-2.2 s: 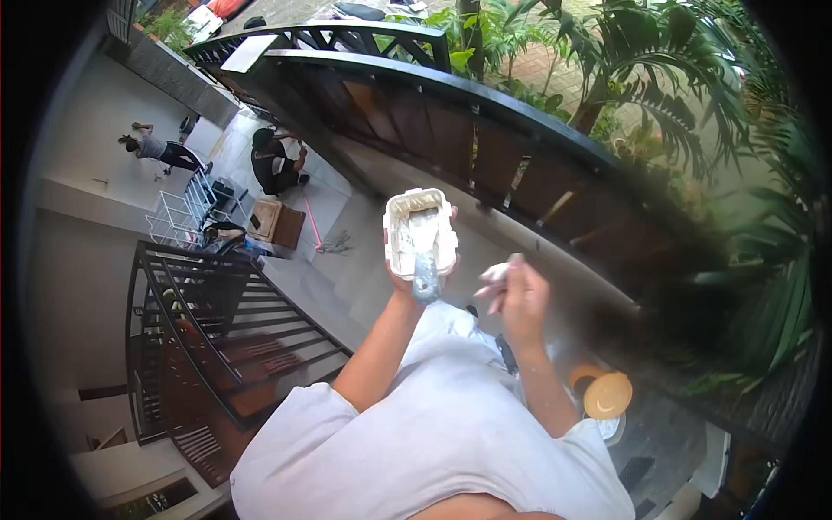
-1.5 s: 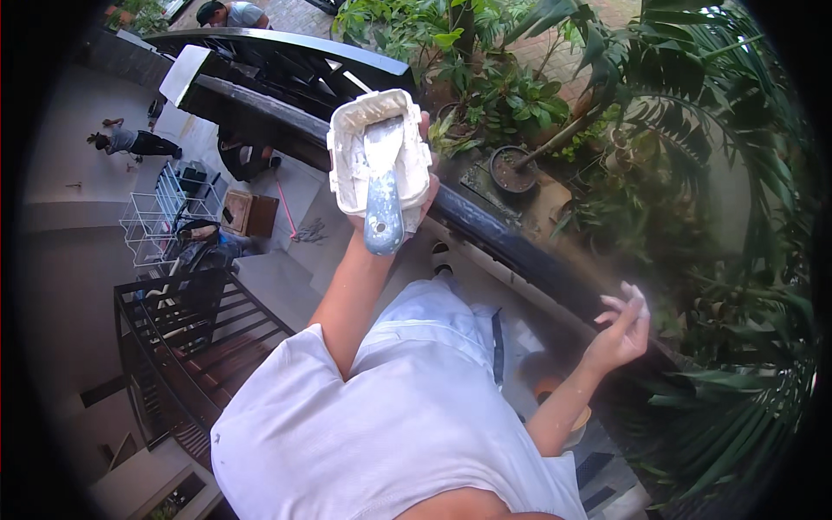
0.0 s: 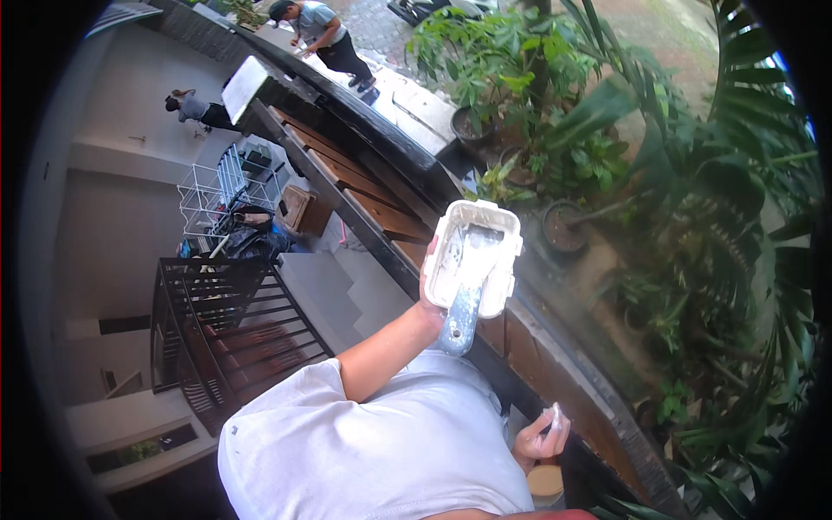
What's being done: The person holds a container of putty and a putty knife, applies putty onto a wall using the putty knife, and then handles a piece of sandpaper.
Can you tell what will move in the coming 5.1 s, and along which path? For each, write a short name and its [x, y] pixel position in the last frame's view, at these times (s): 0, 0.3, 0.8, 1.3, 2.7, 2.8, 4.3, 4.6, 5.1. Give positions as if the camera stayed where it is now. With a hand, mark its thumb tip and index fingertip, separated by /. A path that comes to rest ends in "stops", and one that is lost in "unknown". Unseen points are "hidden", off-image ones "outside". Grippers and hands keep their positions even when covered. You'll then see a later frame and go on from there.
white plastic putty container: [473, 257] [456, 271] [377, 309] [364, 291] [382, 270] [383, 270] [405, 284] [415, 290] [415, 291]
putty knife with blue-grey handle: [469, 289] [456, 301] [384, 335] [372, 318] [388, 299] [388, 299] [415, 310] [424, 316] [427, 316]
left hand: [434, 228]/[498, 219] [408, 247]/[471, 225] [340, 293]/[392, 269] [323, 275]/[373, 250] [342, 251]/[394, 233] [343, 251]/[395, 233] [365, 268]/[414, 247] [376, 276]/[420, 254] [378, 278]/[421, 257]
right hand: [558, 415]/[559, 409] [577, 394]/[572, 390] [542, 354]/[544, 362] [559, 353]/[558, 351] [566, 351]/[556, 359] [565, 351]/[555, 360] [531, 334]/[538, 341] [540, 339]/[545, 348] [548, 338]/[552, 354]

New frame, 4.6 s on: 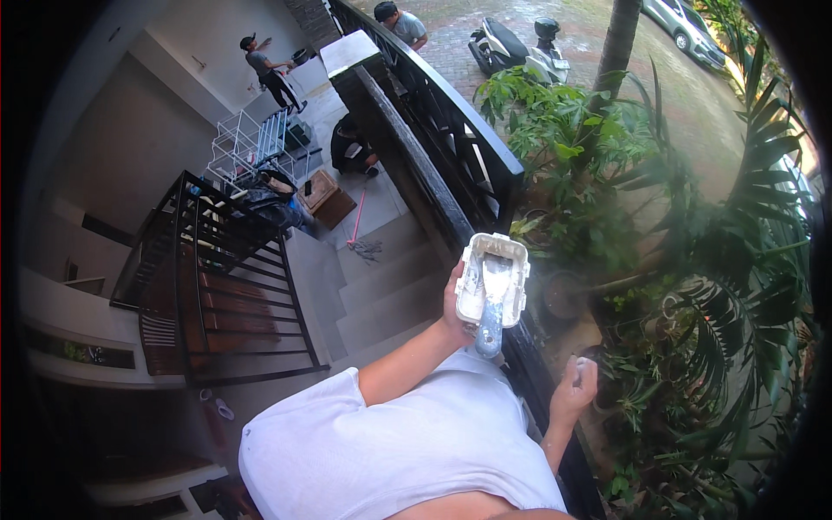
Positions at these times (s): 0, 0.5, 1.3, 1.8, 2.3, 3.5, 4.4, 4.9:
white plastic putty container: [493, 279] [493, 280] [498, 287] [498, 276] [482, 247] [478, 223] [476, 226] [464, 209]
putty knife with blue-grey handle: [493, 305] [495, 306] [498, 312] [495, 301] [478, 271] [486, 237] [496, 249] [471, 236]
left hand: [464, 256]/[507, 250] [465, 258]/[508, 253] [471, 262]/[516, 263] [471, 250]/[514, 252] [459, 219]/[502, 224] [455, 190]/[504, 194] [448, 197]/[497, 203] [437, 183]/[478, 172]
right hand: [574, 360]/[575, 370] [580, 361]/[579, 378] [585, 359]/[580, 366] [578, 346]/[573, 356] [553, 325]/[550, 336] [466, 246]/[493, 247] [472, 272]/[492, 270] [460, 254]/[476, 249]

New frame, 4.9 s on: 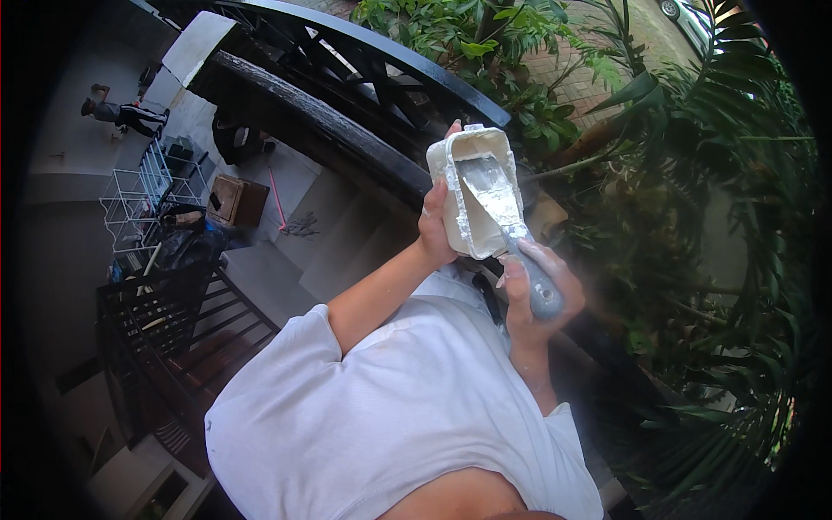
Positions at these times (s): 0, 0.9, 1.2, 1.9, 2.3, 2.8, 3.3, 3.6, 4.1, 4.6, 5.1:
white plastic putty container: [477, 191] [496, 202] [476, 206] [478, 268] [532, 269] [529, 288] [517, 291] [519, 292] [483, 274] [421, 273] [444, 269]
putty knife with blue-grey handle: [514, 231] [544, 222] [530, 232] [555, 286] [597, 314] [582, 328] [566, 335] [561, 340] [515, 341] [470, 322] [507, 320]
left hand: [436, 174]/[466, 132] [457, 196]/[483, 154] [431, 204]/[458, 162] [440, 283]/[465, 235] [497, 262]/[528, 234] [500, 277]/[530, 252] [490, 275]/[528, 260] [495, 265]/[538, 260] [462, 243]/[501, 242] [387, 251]/[433, 242] [412, 250]/[457, 238]
right hand: [513, 261]/[523, 243] [561, 257]/[564, 251] [558, 272]/[564, 261] [573, 307]/[574, 295] [618, 342]/[613, 304] [597, 350]/[597, 325] [578, 364]/[582, 337] [555, 371]/[569, 349] [511, 372]/[529, 347] [477, 353]/[493, 325] [513, 348]/[527, 318]

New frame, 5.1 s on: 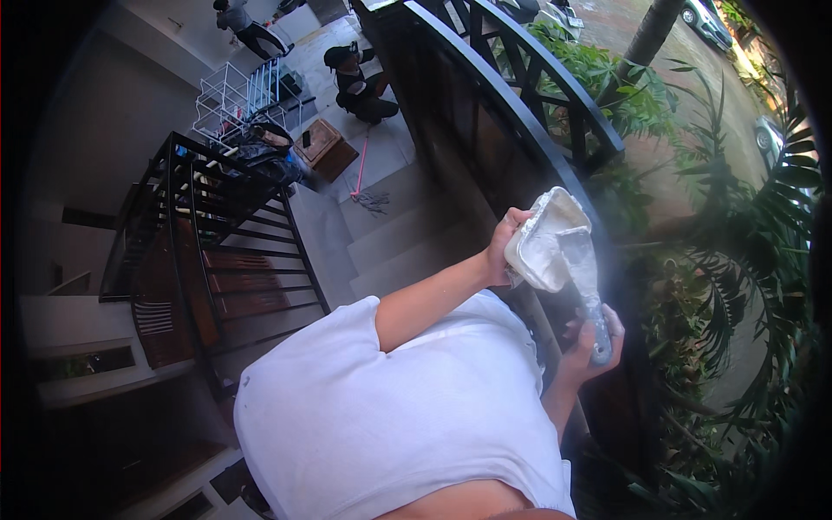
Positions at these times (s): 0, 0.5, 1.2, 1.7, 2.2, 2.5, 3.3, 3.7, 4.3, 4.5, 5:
white plastic putty container: [547, 239] [591, 270] [587, 280] [595, 277] [603, 259] [596, 263] [585, 276] [586, 281] [592, 281] [594, 285] [609, 305]
putty knife with blue-grey handle: [589, 295] [625, 329] [626, 329] [624, 327] [621, 321] [621, 320] [614, 325] [609, 328] [607, 323] [611, 323] [626, 344]
left hand: [530, 211]/[566, 219] [575, 239]/[609, 247] [579, 247]/[610, 259] [598, 236]/[620, 260] [597, 226]/[623, 248] [598, 230]/[616, 253] [584, 235]/[603, 256] [577, 240]/[601, 259] [579, 241]/[607, 257] [582, 240]/[609, 256] [594, 263]/[630, 278]
right hand: [589, 319]/[602, 303] [624, 356]/[634, 339] [626, 359]/[632, 343] [623, 359]/[630, 343] [618, 355]/[624, 343] [616, 354]/[622, 344] [616, 360]/[616, 351] [612, 359]/[612, 352] [609, 360]/[613, 350] [612, 359]/[616, 346] [621, 384]/[631, 364]

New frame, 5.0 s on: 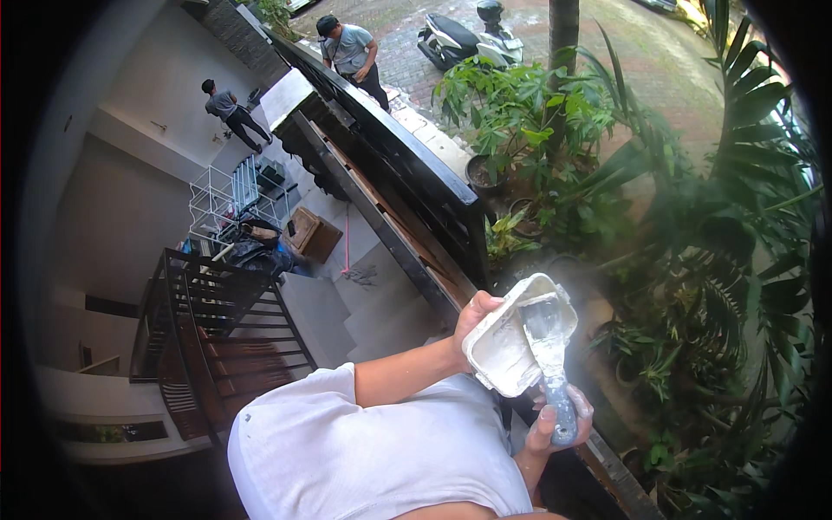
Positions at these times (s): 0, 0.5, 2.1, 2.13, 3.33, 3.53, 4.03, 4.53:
white plastic putty container: [519, 334] [505, 391] outside outside outside outside outside outside
putty knife with blue-grey handle: [553, 369] [527, 445] outside outside outside outside outside outside
left hand: [492, 297]/[537, 301] [498, 349]/[531, 371] outside outside outside outside outside outside
right hand: [547, 412]/[569, 388] [512, 480]/[538, 459] outside outside outside outside outside outside

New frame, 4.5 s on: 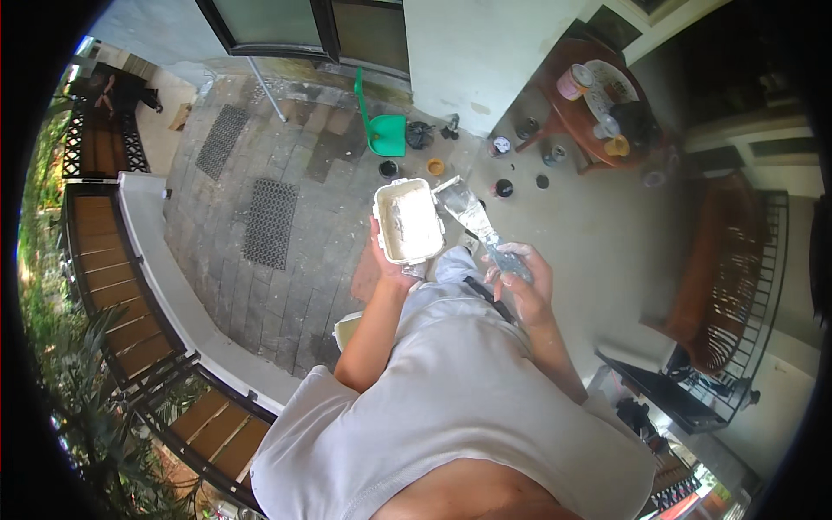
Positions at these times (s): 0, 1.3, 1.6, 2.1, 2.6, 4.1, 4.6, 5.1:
white plastic putty container: [408, 222] [374, 193] [354, 182] [395, 169] [405, 170] [378, 175] [387, 207] [382, 190]
putty knife with blue-grey handle: [485, 234] [513, 85] [511, 87] [490, 115] [513, 122] [557, 49] [535, 58] [535, 65]
left hand: [370, 217]/[406, 198] [340, 189]/[371, 165] [319, 188]/[351, 163] [361, 164]/[392, 145] [373, 166]/[406, 145] [348, 170]/[379, 151] [355, 206]/[379, 181] [352, 191]/[377, 167]
right hand: [509, 273]/[499, 249] [511, 90]/[512, 94] [513, 90]/[508, 93] [500, 119]/[492, 120] [523, 129]/[513, 139] [557, 53]/[549, 55] [534, 54]/[528, 57] [531, 65]/[526, 67]

